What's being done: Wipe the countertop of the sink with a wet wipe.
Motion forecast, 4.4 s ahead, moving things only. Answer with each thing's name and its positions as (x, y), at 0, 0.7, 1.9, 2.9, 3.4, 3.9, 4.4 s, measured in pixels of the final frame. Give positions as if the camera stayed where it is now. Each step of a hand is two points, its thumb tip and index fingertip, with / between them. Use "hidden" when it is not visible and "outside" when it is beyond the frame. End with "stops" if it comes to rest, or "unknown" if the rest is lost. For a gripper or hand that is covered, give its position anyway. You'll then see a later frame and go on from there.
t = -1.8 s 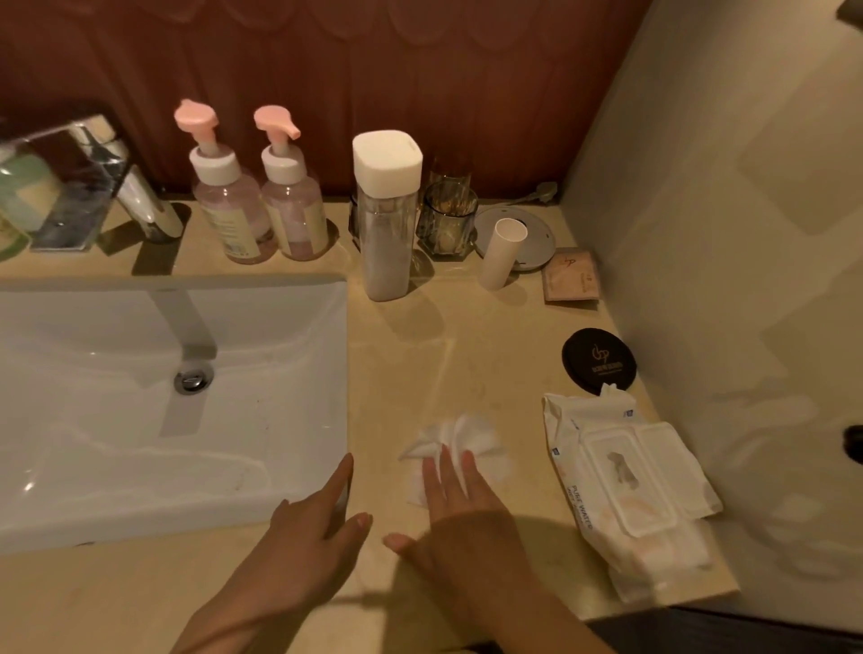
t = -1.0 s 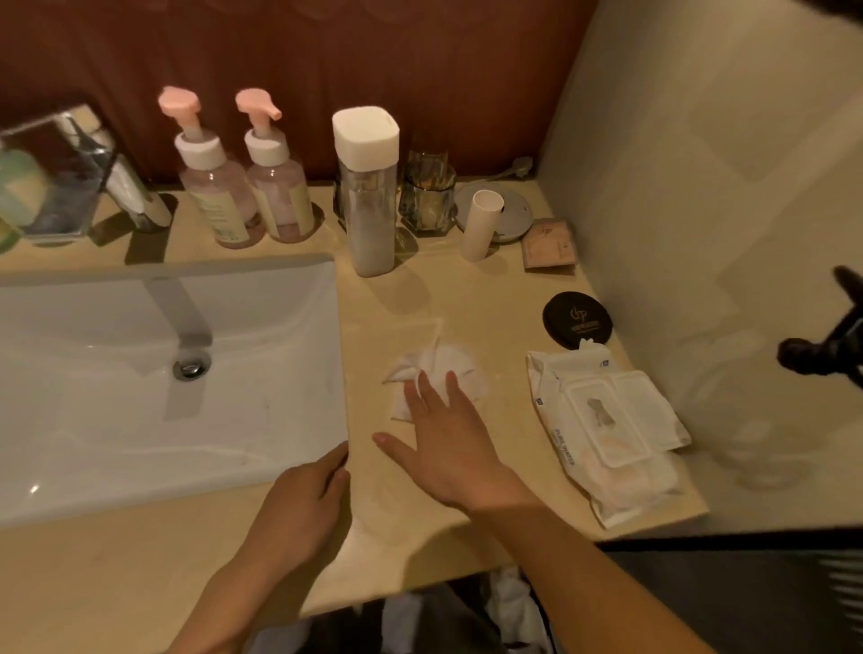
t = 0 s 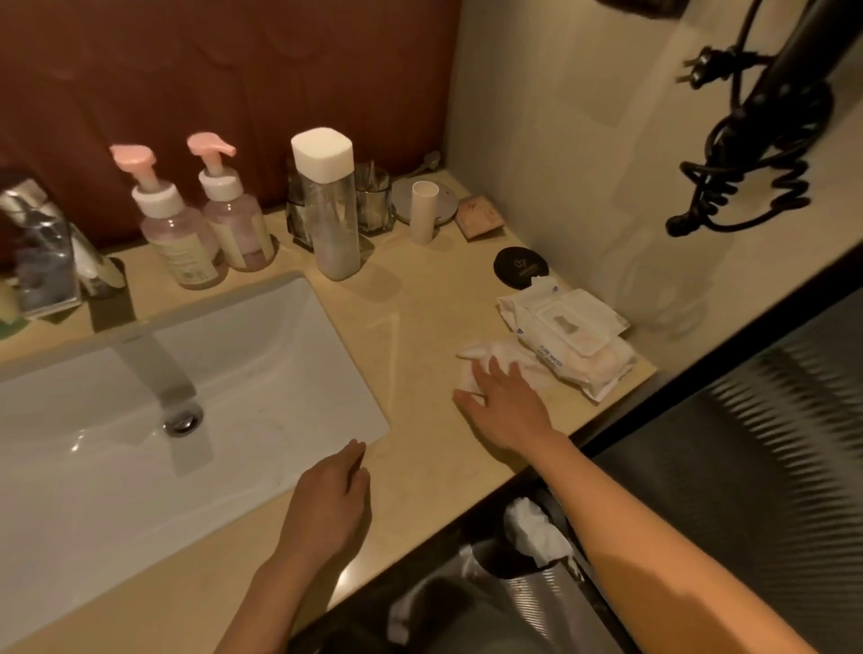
white wet wipe: (496, 365) (507, 441) (292, 567) (360, 473) (221, 638) (282, 521) outside
left hand: (363, 461)/(360, 429) (347, 466)/(361, 433) (114, 590)/(88, 556) outside outside outside outside
right hand: (455, 391)/(476, 359) (490, 485)/(483, 434) (331, 641)/(272, 596) (397, 532)/(342, 498) outside (334, 552)/(266, 528) outside

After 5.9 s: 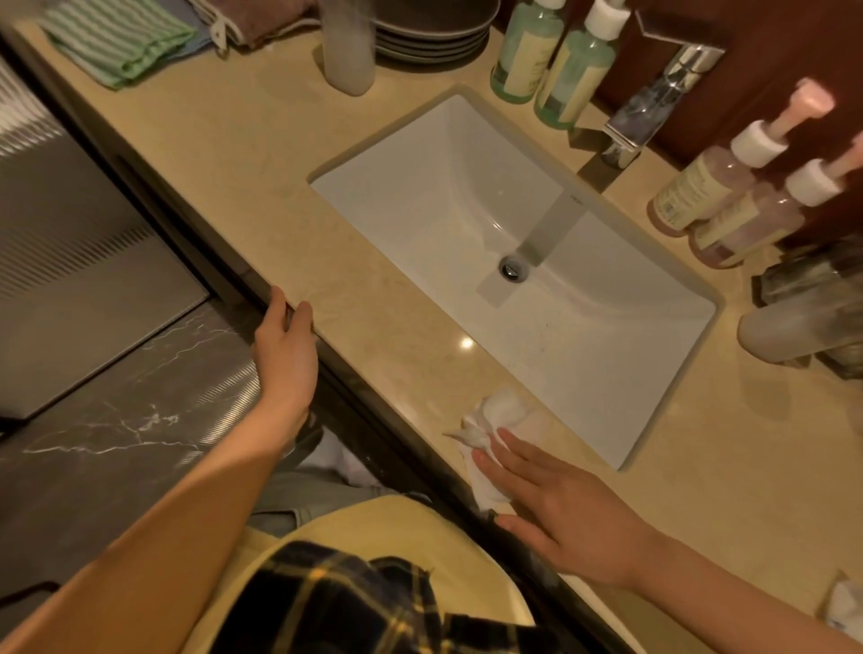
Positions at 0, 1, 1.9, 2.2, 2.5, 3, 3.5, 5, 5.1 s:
white wet wipe: (496, 436) (502, 385) (409, 362) (370, 258) (290, 222) (403, 339) (377, 275) (243, 204) (253, 221)
left hand: (303, 303)/(273, 284) (283, 306)/(251, 285) (235, 272)/(208, 251) (192, 293)/(174, 276) (174, 297)/(165, 282) (307, 310)/(274, 280) (296, 297)/(265, 276) (172, 164)/(138, 122) (186, 164)/(173, 117)
right hand: (494, 511)/(479, 451) (463, 445)/(482, 375) (370, 414)/(383, 353) (330, 300)/(363, 249) (251, 276)/(273, 224) (377, 397)/(373, 343) (345, 321)/(347, 277) (186, 248)/(226, 205) (188, 261)/(235, 233)

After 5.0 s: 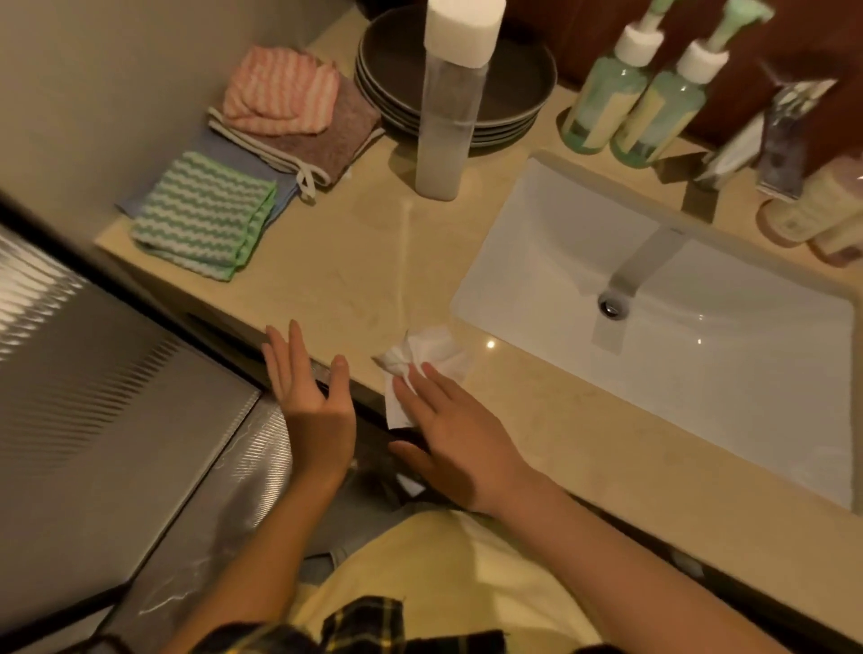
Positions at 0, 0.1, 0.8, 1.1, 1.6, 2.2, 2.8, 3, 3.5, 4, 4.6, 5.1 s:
white wet wipe: (419, 367) (435, 381) (664, 449) (486, 319) (456, 296) (388, 232) (308, 258) (306, 312) (361, 237) (355, 343) (418, 297) (425, 389)
left hand: (341, 353)/(288, 318) (367, 354)/(329, 305) (374, 374)/(340, 319) (308, 370)/(266, 323) (280, 295)/(231, 252) (280, 235)/(271, 203) (264, 230)/(287, 203) (265, 230)/(287, 208) (264, 229)/(283, 209) (265, 232)/(287, 222) stops
right hand: (390, 438)/(397, 371) (403, 454)/(413, 395) (602, 464)/(637, 428) (458, 351)/(490, 306) (413, 357)/(442, 300) (337, 278)/(367, 226) (250, 296)/(279, 271) (246, 351)/(285, 310) (278, 275)/(340, 231) (289, 377)/(339, 349) (341, 310)/(409, 281) (372, 426)/(406, 390)

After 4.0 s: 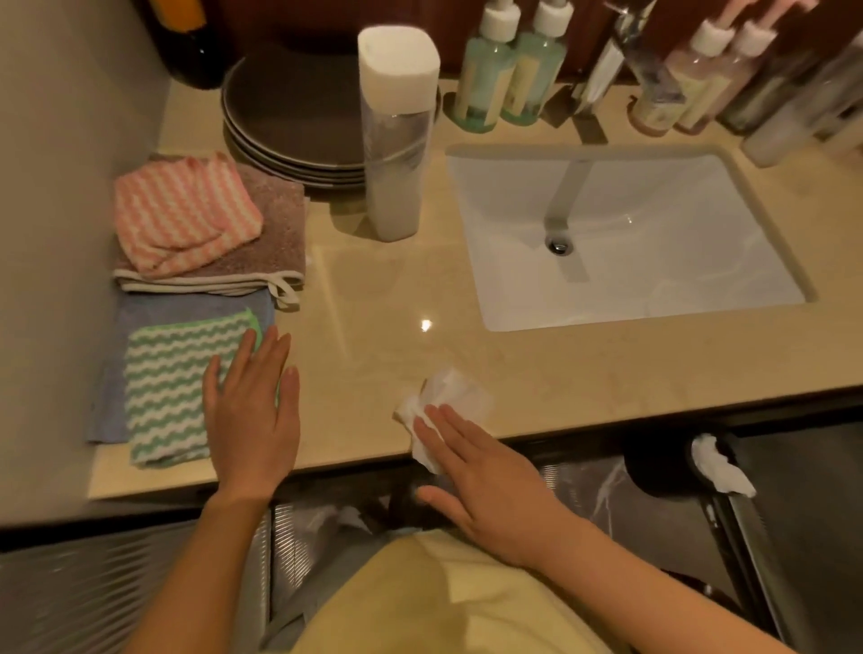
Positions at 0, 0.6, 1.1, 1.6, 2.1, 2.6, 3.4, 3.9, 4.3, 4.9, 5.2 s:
white wet wipe: (442, 410) (466, 335) (523, 408) (416, 343) (443, 367) (436, 225) (372, 302) (348, 284) (382, 378) (308, 330) (363, 417)
right hand: (418, 480)/(423, 424) (409, 389)/(441, 325) (507, 469)/(501, 419) (376, 398)/(394, 345) (437, 434)/(426, 384) (394, 272)/(423, 226) (337, 385)/(346, 306) (311, 366)/(325, 297) (377, 443)/(359, 401) (290, 390)/(274, 352) (374, 484)/(356, 447)

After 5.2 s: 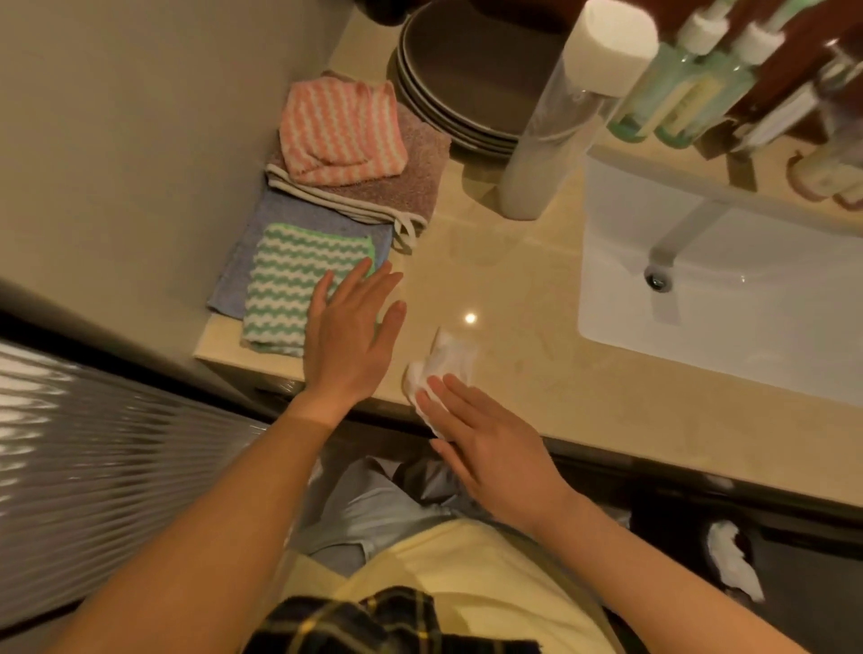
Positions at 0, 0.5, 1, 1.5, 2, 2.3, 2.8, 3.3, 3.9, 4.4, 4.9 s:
white wet wipe: (442, 373) (597, 351) (495, 394) (710, 434) (581, 371) (619, 455) (762, 409) (654, 426) (811, 427) (722, 461) (843, 445)
left hand: (400, 295)/(397, 271) (409, 304)/(400, 280) (407, 290)/(399, 274) (541, 361)/(534, 334) (565, 359)/(563, 335) (613, 371)/(598, 347) (638, 403)/(619, 369) (681, 353)/(672, 333) (722, 375)/(705, 361) (760, 364)/(734, 387) (784, 380)/(790, 405)
right hand: (437, 437)/(425, 399) (541, 368)/(573, 332) (454, 436)/(461, 403) (691, 446)/(697, 417) (533, 434)/(544, 374) (604, 515)/(605, 458) (731, 429)/(742, 387) (628, 458)/(637, 410) (774, 422)/(809, 413) (708, 486)/(706, 444) (821, 445)/(847, 425)

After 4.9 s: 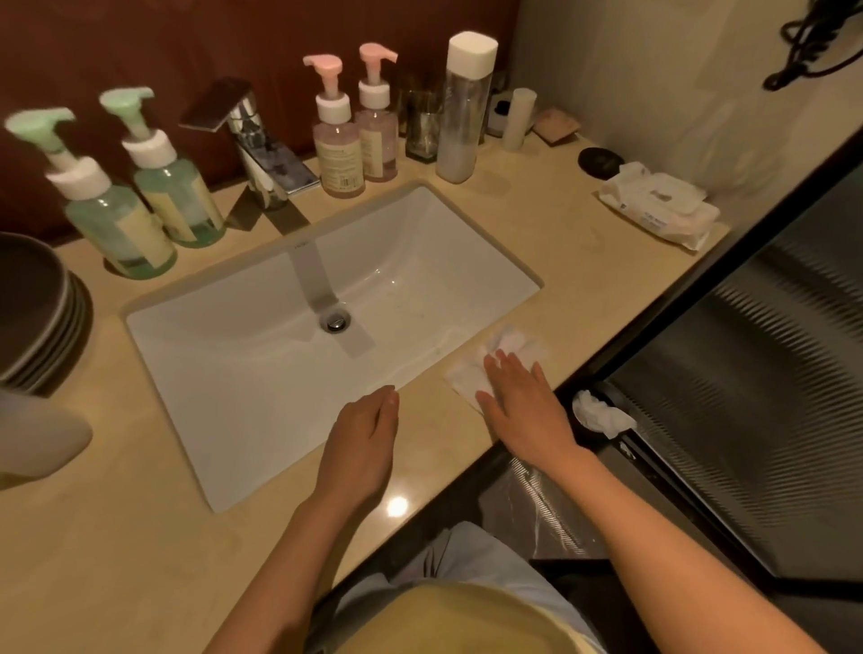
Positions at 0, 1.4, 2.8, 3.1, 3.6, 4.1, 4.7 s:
white wet wipe: (495, 369) (438, 367) (466, 417) (575, 373) (558, 303) (496, 382) (575, 333)
left hand: (392, 390)/(413, 404) (376, 371)/(392, 409) (437, 342)/(455, 351) (438, 344)/(457, 351) (444, 360)/(458, 357) (429, 347)/(447, 353) (431, 333)/(452, 335)
right hand: (481, 386)/(489, 349) (411, 405)/(428, 356) (476, 493)/(462, 439) (566, 383)/(550, 360) (530, 319)/(555, 295) (487, 398)/(486, 414) (606, 297)/(586, 300)

